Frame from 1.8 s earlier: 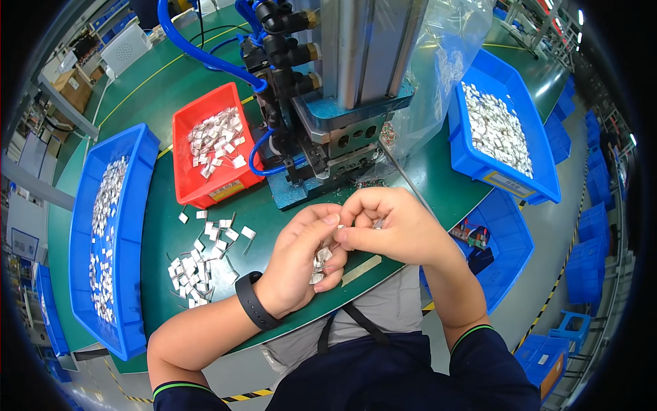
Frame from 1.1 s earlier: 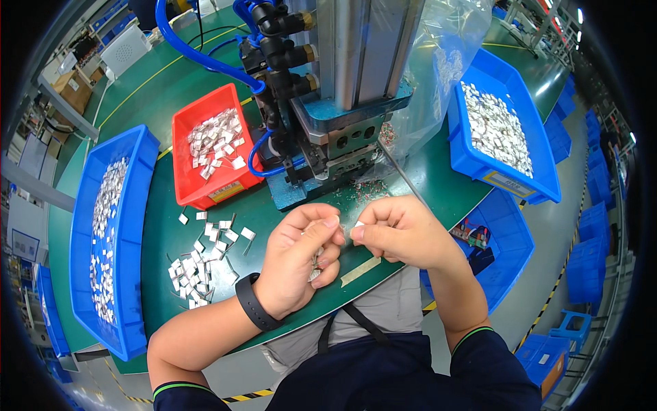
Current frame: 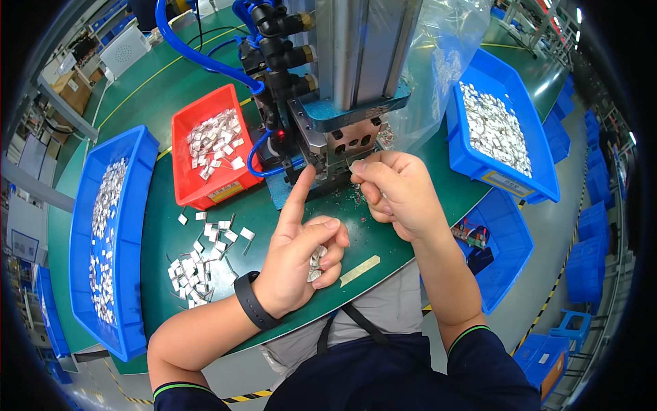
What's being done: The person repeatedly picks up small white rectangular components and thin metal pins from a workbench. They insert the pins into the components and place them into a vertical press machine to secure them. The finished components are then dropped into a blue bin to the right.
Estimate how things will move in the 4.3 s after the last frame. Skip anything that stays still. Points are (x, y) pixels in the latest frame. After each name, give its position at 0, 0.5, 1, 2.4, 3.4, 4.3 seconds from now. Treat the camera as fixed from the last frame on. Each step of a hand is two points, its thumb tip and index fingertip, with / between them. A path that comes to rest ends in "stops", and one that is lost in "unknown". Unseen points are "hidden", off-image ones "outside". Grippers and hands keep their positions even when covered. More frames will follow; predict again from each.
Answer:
white rectangular component with pin: (354, 166) (357, 178) (351, 207) hidden hidden hidden
white rectangular component with pin: hidden hidden hidden (346, 233) (355, 169) (345, 218)
left hand: (330, 225)/(309, 172) (329, 222)/(325, 187) (328, 217)/(335, 207) (334, 222)/(339, 222) (335, 229)/(309, 171) (329, 217)/(337, 214)
right hand: (362, 164)/(361, 178) (363, 173)/(363, 183) (348, 209)/(351, 215) (351, 224)/(356, 233) (363, 159)/(369, 177) (349, 212)/(354, 223)

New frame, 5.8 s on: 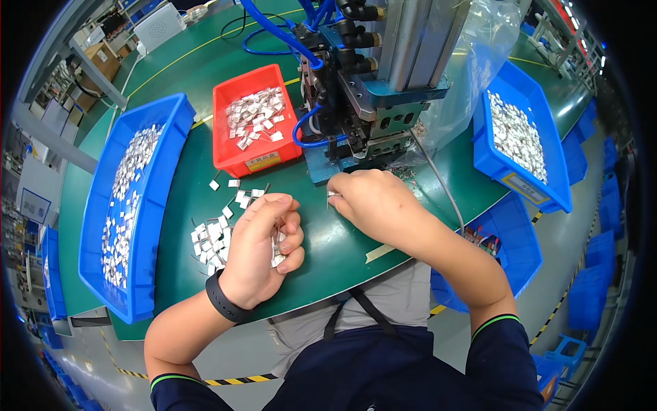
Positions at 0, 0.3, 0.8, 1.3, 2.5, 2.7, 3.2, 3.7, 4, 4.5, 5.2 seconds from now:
handful of white components with pins: (278, 249) (283, 251) hidden hidden hidden hidden hidden hidden hidden (345, 228) hidden
white rectangular component with pin: (333, 192) (335, 192) hidden hidden (381, 197) (397, 170) (395, 150) (388, 179) (380, 190) (394, 196) hidden
left hand: (283, 198)/(290, 206) (294, 204)/(299, 208) (342, 200)/(345, 203) (377, 189)/(377, 191) (366, 187)/(373, 189) (365, 186)/(373, 188) (367, 189)/(375, 192) (365, 186)/(374, 184) (363, 186)/(370, 184) (347, 176)/(363, 184) (368, 190)/(376, 197)
right hand: (336, 201)/(341, 192) (339, 197)/(355, 193) (355, 206)/(358, 201) (386, 185)/(384, 191) (385, 192)/(388, 204) (402, 165)/(402, 182) (402, 147)/(401, 162) (393, 174)/(392, 186) (383, 190)/(382, 196) (374, 207)/(371, 207) (389, 177)/(382, 182)

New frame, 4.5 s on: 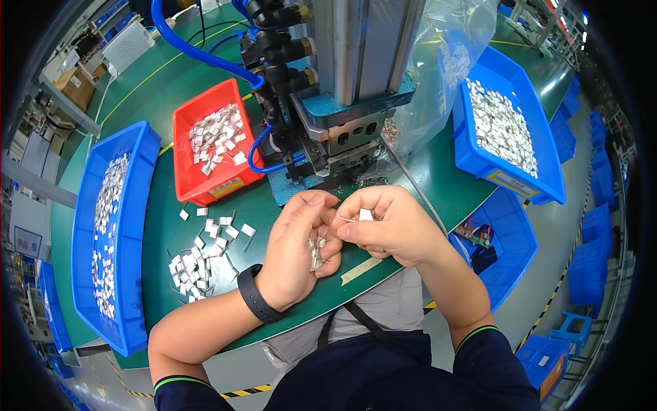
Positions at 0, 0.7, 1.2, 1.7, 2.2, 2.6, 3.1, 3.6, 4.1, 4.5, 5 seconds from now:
handful of white components with pins: (316, 251) hidden hidden hidden hidden hidden hidden (319, 255) (316, 247) (309, 245) (303, 248)
white rectangular component with pin: hidden (352, 220) (342, 218) (349, 171) (347, 173) (344, 207) (341, 229) (356, 243) (371, 234) hidden hidden
left hand: (313, 197)/(332, 201) (337, 210)/(346, 216) (329, 204)/(337, 205) (331, 205)/(340, 206) (329, 205)/(339, 206) (328, 204)/(335, 206) (329, 205)/(335, 207) (317, 197)/(327, 205) (319, 199)/(324, 209) (310, 197)/(313, 207) (299, 198)/(307, 208)
right hand: (344, 228)/(342, 227) (358, 194)/(353, 199) (349, 205)/(351, 213) (361, 163)/(364, 180) (359, 166)/(362, 180) (352, 202)/(351, 206) (344, 219)/(350, 227) (357, 236)/(362, 240) (374, 220)/(378, 226) (515, 112)/(517, 109) unknown

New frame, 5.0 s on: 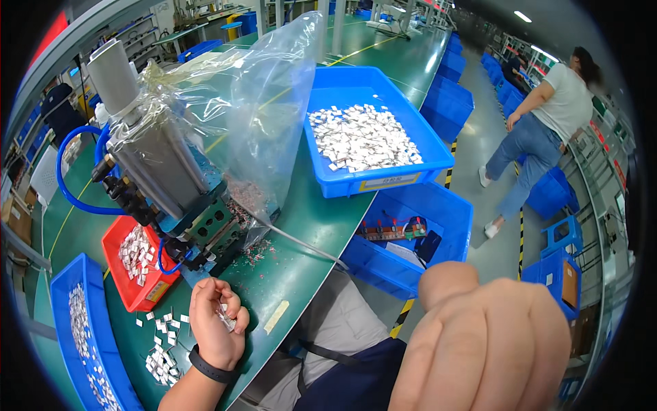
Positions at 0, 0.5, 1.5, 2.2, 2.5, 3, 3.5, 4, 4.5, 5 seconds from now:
white rectangular component with pin: hidden hidden (232, 310) (240, 282) (243, 288) (238, 258) (233, 247) (240, 258) hidden hidden
left hand: (205, 282)/(215, 287) (209, 280)/(219, 285) (209, 276)/(228, 275) (208, 273)/(231, 274) (225, 276)/(233, 274) (219, 277)/(225, 284) (229, 282)/(223, 280) (214, 276)/(223, 278) (204, 273)/(225, 270) (211, 273)/(232, 270)
right hand: outside outside (246, 309)/(243, 299) (240, 271)/(245, 277) (241, 276)/(245, 281) (241, 248)/(247, 256) (236, 237)/(245, 245) (235, 243)/(237, 250) (236, 262)/(235, 265) (229, 286)/(229, 289)

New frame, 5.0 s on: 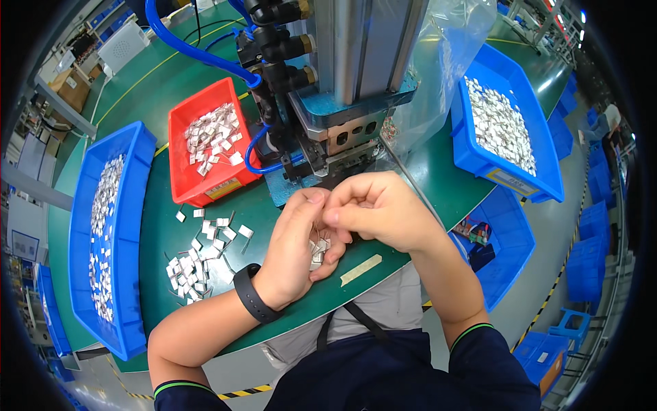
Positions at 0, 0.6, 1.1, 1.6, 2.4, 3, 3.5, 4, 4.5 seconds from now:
white rectangular component with pin: hidden (346, 217) (357, 218) (336, 200) (361, 173) (357, 165) (342, 209) (374, 220) hidden
left hand: (312, 191)/(333, 197) (323, 199)/(337, 204) (347, 216)/(351, 215) (319, 199)/(326, 200) (316, 197)/(325, 203) (321, 201)/(326, 205) (325, 202)/(331, 201) (305, 192)/(326, 190) (315, 197)/(329, 193)
right hand: (331, 216)/(327, 218) (341, 203)/(342, 205) (351, 190)/(349, 194) (338, 210)/(340, 213) (369, 166)/(374, 185) (367, 160)/(370, 179) (347, 206)/(357, 217) (353, 195)/(357, 202) (336, 211)/(334, 212)

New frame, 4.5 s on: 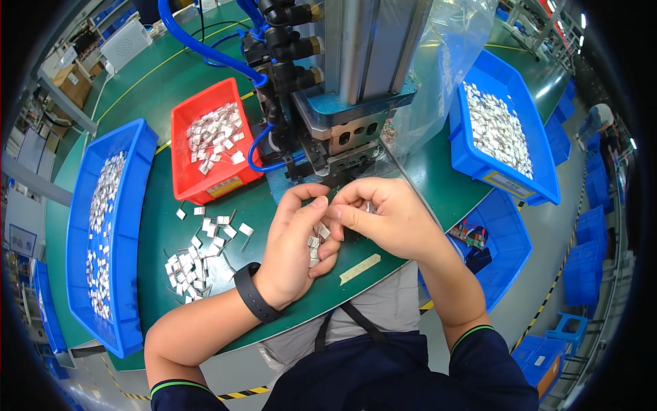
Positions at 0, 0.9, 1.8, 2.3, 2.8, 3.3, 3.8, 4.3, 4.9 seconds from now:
white rectangular component with pin: hidden (336, 214) (361, 176) (360, 164) (353, 196) (352, 195) hidden hidden hidden
white rectangular component with pin: hidden hidden hidden hidden hidden hidden hidden (350, 226) (344, 199)
left hand: (315, 197)/(328, 193) (325, 205)/(327, 206) (314, 196)/(324, 197) (317, 199)/(325, 198) (324, 200)/(333, 196) (310, 192)/(328, 190) (309, 191)/(329, 187) (336, 214)/(342, 212) (323, 200)/(332, 200)
right hand: (336, 210)/(333, 212) (342, 206)/(343, 215) (368, 170)/(370, 186) (366, 160)/(368, 178) (353, 193)/(356, 205) (347, 201)/(344, 207) (326, 226)/(323, 221) (346, 197)/(345, 199) (345, 207)/(339, 213)

